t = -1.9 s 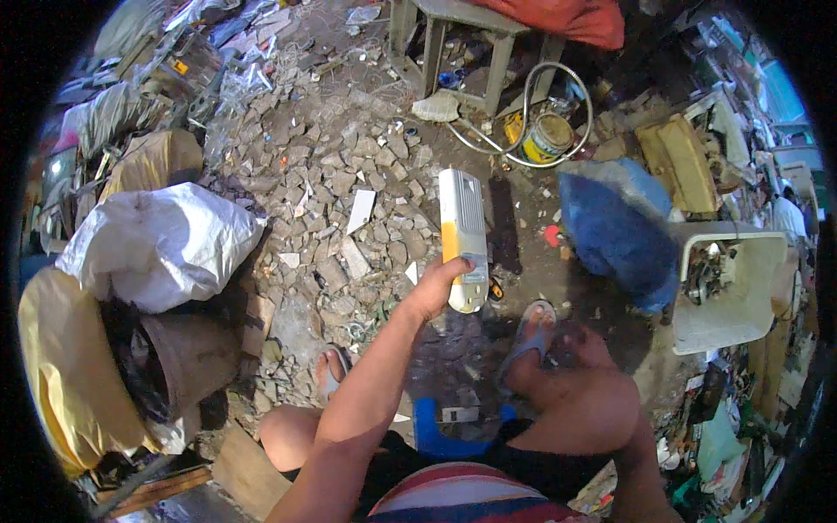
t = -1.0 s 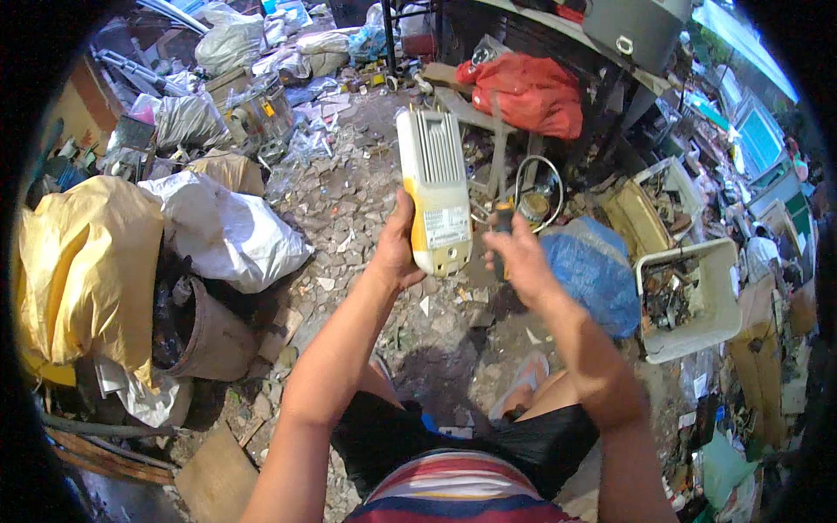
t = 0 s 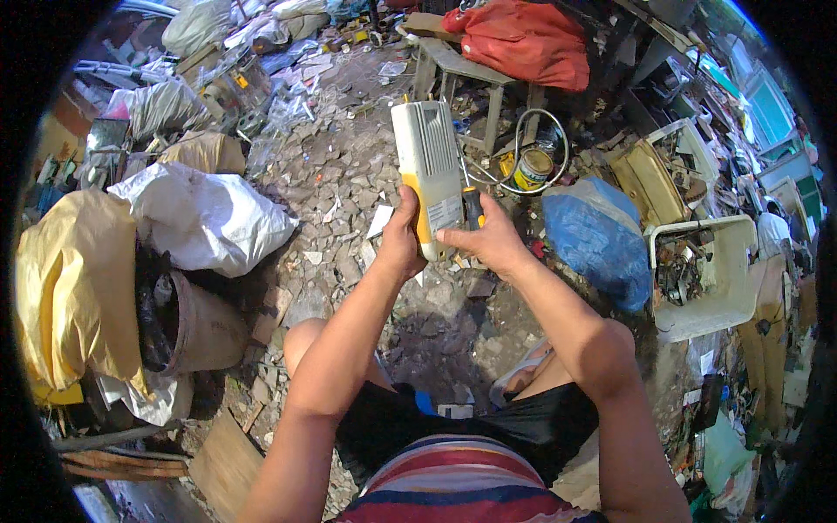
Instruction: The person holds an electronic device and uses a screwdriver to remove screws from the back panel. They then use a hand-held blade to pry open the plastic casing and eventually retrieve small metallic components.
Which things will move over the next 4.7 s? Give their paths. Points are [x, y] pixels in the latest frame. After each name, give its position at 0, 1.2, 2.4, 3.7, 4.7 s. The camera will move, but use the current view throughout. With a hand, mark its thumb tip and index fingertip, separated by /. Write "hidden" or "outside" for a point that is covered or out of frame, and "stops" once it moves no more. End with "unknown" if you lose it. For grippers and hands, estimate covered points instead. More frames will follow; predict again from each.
white and yellow electronic device: [430, 177] [406, 177] [420, 181] [385, 156] [375, 167]
black and orange screwdriver: [469, 192] [445, 197] [460, 201] [511, 324] [486, 219]
left hand: [398, 184]/[440, 179] [371, 192]/[407, 181] [384, 196]/[433, 186] [341, 181]/[397, 160] [339, 170]/[394, 151]
right hand: [438, 236]/[455, 200] [418, 242]/[442, 202] [433, 244]/[449, 208] [542, 335]/[515, 327] [568, 220]/[587, 197]

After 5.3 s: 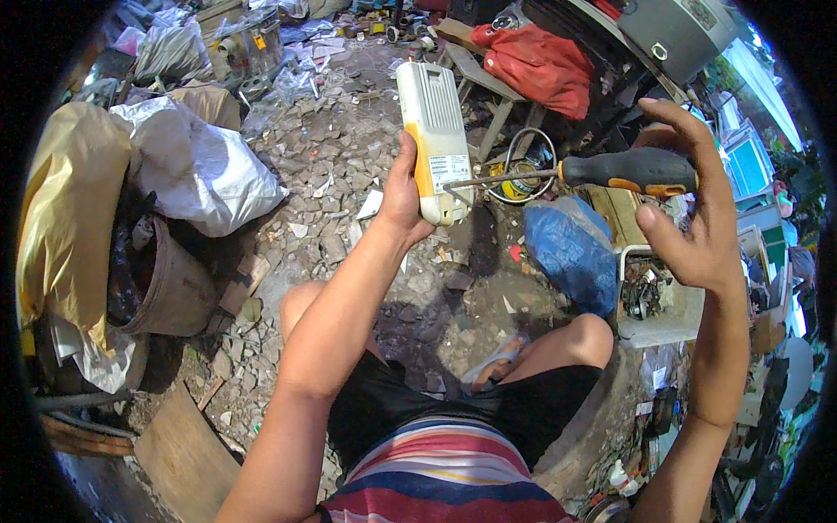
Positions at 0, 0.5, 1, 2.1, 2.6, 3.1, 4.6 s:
white and yellow electronic device: [435, 141] [436, 140] [433, 139] [439, 151] [424, 141] [434, 134] [464, 165]
black and orange screwdriver: [561, 171] [561, 175] [565, 180] [468, 206] [506, 219] [583, 273] [520, 190]
left hand: [402, 132]/[453, 130] [400, 130]/[456, 131] [400, 130]/[453, 129] [420, 157]/[449, 167] [395, 139]/[429, 141] [376, 123]/[464, 127] [425, 152]/[483, 170]
right hand: [651, 200]/[644, 113] [651, 199]/[645, 107] [646, 192]/[647, 113] [452, 211]/[462, 209] [491, 240]/[506, 217] [585, 306]/[586, 262] [492, 204]/[495, 181]

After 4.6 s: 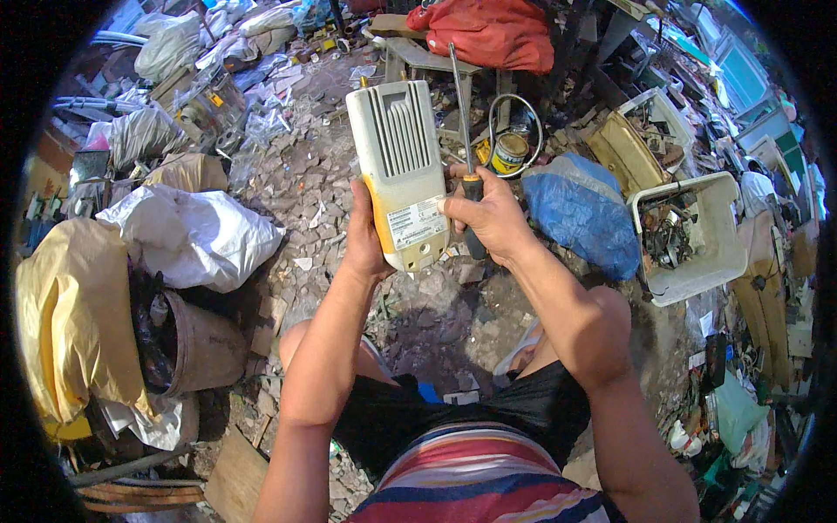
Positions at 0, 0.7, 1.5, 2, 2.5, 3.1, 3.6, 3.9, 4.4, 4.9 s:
white and yellow electronic device: [399, 174] [400, 176] [416, 178] [413, 180] [413, 179] [370, 177] [350, 173] [328, 180] [368, 180] [371, 182]
black and orange screwdriver: [471, 178] [470, 178] [467, 181] [463, 181] [464, 180] [483, 171] [558, 187] [489, 147] [460, 168] [426, 209]
left hand: [346, 179]/[425, 169] [344, 181]/[422, 171] [369, 180]/[433, 174] [367, 179]/[435, 175] [368, 180]/[432, 174] [355, 178]/[379, 158] [364, 169]/[350, 171] [341, 169]/[327, 173] [362, 177]/[360, 172] [383, 187]/[392, 174]
right hand: [440, 205]/[443, 177] [438, 207]/[443, 183] [419, 214]/[445, 176] [421, 216]/[451, 173] [429, 213]/[445, 178] [452, 191]/[457, 170] [485, 211]/[512, 162] [465, 173]/[467, 167] [433, 206]/[460, 152] [403, 257]/[431, 208]

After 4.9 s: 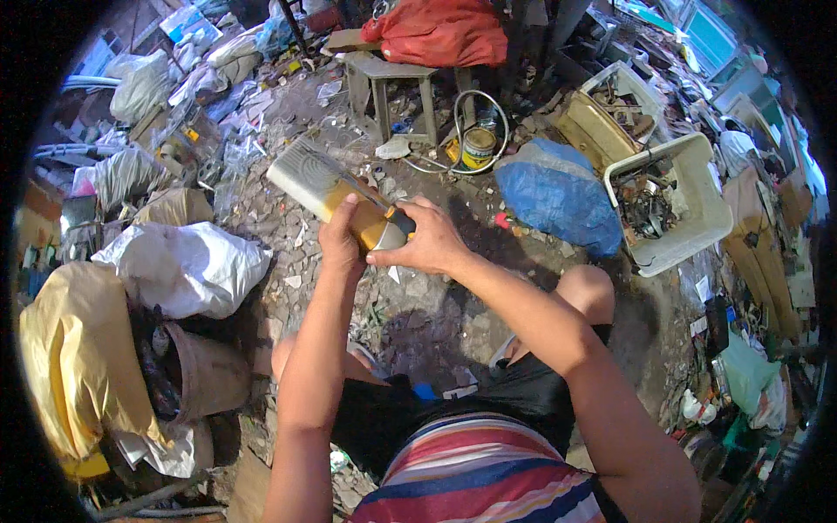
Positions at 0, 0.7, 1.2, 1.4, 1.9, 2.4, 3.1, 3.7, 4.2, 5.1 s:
white and yellow electronic device: [336, 195] [324, 198] [324, 193] [314, 199] [313, 199] [312, 194] [340, 197] [357, 209] [347, 201] [357, 204]
black and orange screwdriver: [391, 213] [423, 170] [407, 228] [402, 200] [422, 217] [441, 168] [406, 195] [416, 207] [410, 206] [421, 211]
left hand: [346, 198]/[356, 185] [325, 189]/[324, 188] [335, 187]/[322, 184] [322, 193]/[308, 192] [318, 188]/[307, 188] [292, 192]/[309, 175] [337, 187]/[348, 177] [356, 193]/[372, 189] [333, 186]/[363, 181] [361, 186]/[349, 194]
right hand: [374, 261]/[397, 211] [419, 200]/[430, 170] [405, 232]/[408, 231] [399, 224]/[399, 219] [413, 224]/[418, 223] [427, 183]/[426, 188] [405, 220]/[418, 189] [409, 229]/[421, 211] [406, 225]/[416, 217] [411, 231]/[410, 232]

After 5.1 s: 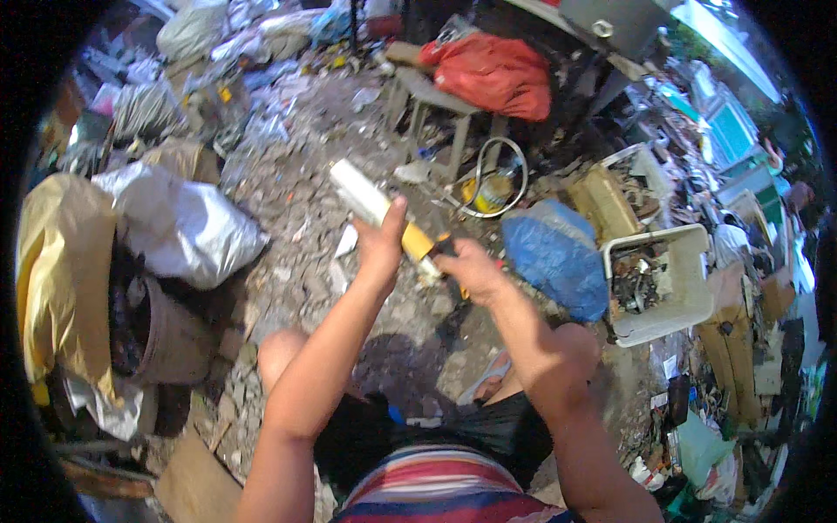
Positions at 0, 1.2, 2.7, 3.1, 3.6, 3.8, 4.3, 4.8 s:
left hand: [400, 201]/[377, 204] [399, 199]/[378, 199] [400, 198]/[379, 194] [396, 196]/[381, 192] stops

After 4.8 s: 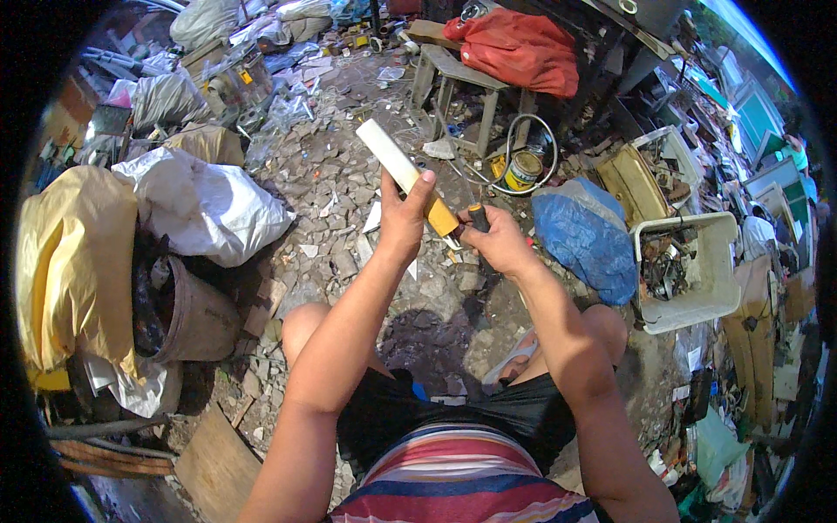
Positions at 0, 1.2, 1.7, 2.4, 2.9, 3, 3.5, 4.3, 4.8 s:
white and yellow electronic device: [409, 179] [408, 181] [407, 182] [402, 182] [400, 191] [410, 200] [410, 205] [429, 184] [468, 212]
black and orange screwdriver: [475, 208] [476, 203] [474, 205] [477, 202] [683, 104] [706, 87] [676, 54] [500, 169] [493, 201]
small dark circuit board: [459, 231] [458, 232] hidden hidden [642, 100] hidden hidden hidden hidden
left hand: [428, 174]/[406, 161] [426, 174]/[411, 163] [423, 176]/[415, 171] [416, 175]/[412, 169] [375, 181]/[416, 185] [394, 191]/[421, 193] [406, 195]/[423, 206] [467, 227]/[433, 166] [476, 249]/[449, 179]
right hand: [455, 228]/[457, 228] [457, 224]/[459, 225] [458, 227]/[461, 224] [462, 224]/[465, 218] [653, 95]/[653, 94] [676, 75]/[679, 77] [660, 48]/[668, 55] [477, 221]/[483, 143] [464, 255]/[481, 178]

